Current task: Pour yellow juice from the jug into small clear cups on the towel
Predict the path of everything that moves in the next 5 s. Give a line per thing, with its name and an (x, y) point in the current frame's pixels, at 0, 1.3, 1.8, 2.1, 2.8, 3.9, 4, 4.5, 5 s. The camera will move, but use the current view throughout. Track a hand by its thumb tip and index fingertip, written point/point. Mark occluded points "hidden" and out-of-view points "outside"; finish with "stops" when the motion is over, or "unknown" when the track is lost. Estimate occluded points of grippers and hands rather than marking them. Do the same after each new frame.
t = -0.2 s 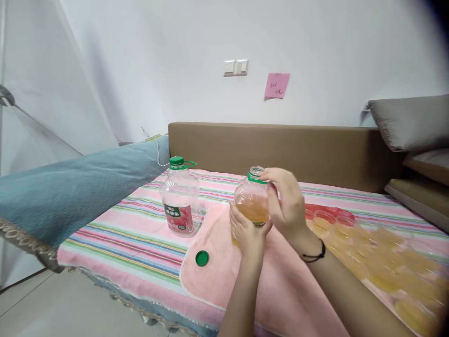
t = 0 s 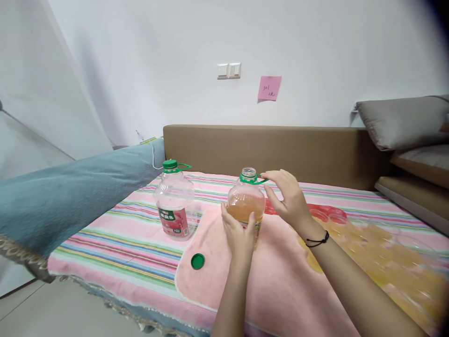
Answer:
right hand: (268, 187)/(259, 178) (245, 207)/(258, 191) (253, 206)/(261, 187) (284, 187)/(275, 177) (266, 206)/(255, 211) (257, 226)/(262, 217) (252, 228)/(259, 212) (247, 228)/(248, 211) (257, 206)/(266, 186)

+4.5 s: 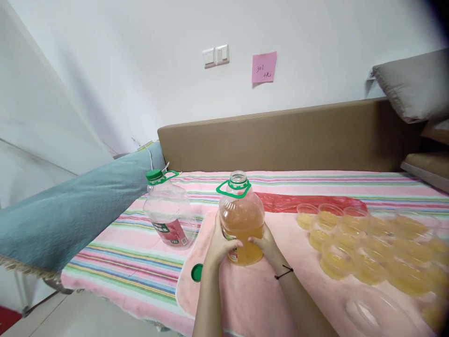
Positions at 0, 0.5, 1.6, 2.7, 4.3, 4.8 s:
jug of yellow juice: (242, 220) (242, 220) (242, 219) (254, 214) hidden outside
left hand: (248, 241)/(226, 206) (246, 241)/(230, 210) (244, 243)/(229, 210) (257, 237)/(234, 202) unknown
right hand: (247, 237)/(248, 214) (252, 217)/(260, 193) (255, 202)/(253, 190) (260, 232)/(258, 214) unknown

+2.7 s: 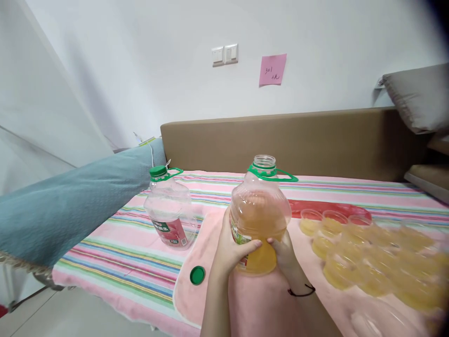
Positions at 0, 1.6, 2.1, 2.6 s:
jug of yellow juice: (260, 217) hidden hidden outside

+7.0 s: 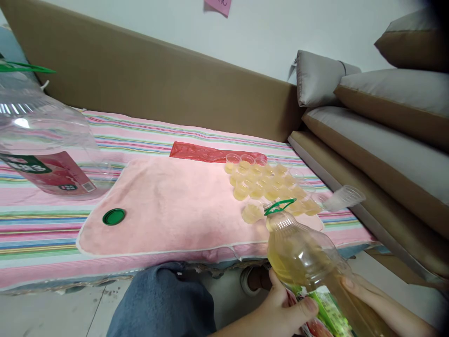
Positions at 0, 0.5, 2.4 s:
jug of yellow juice: (310, 267) (309, 260) (139, 163)
left hand: (315, 307)/(301, 269) (316, 300)/(295, 250) (118, 185)/(126, 149)

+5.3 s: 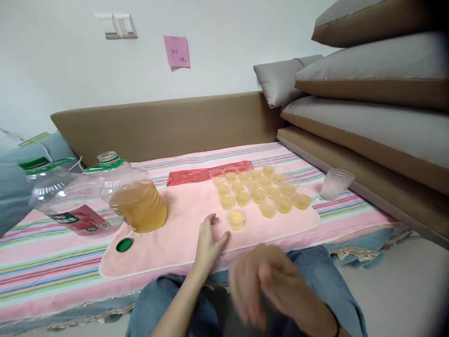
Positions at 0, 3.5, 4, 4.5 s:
small clear plastic cup: (236, 219) (249, 208) (249, 208) (248, 204)
left hand: (225, 230)/(216, 215) (252, 213)/(236, 197) (253, 215)/(236, 198) (262, 238)/(255, 220)

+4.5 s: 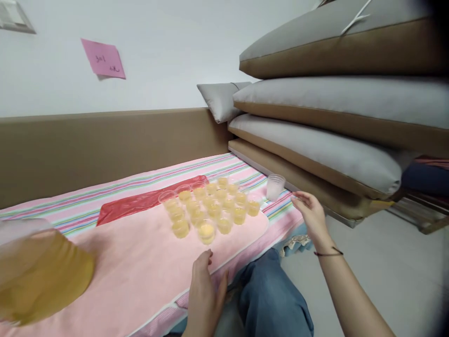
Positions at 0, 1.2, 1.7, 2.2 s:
stack of clear plastic cups: (274, 187) (290, 187) (289, 194) (292, 198)
left hand: (221, 270)/(211, 251) (302, 195)/(278, 174) (305, 201)/(287, 182) (305, 204)/(287, 185)
right hand: (290, 198)/(295, 194) (301, 175)/(299, 167) (301, 176)/(298, 167) (367, 168)/(404, 156)

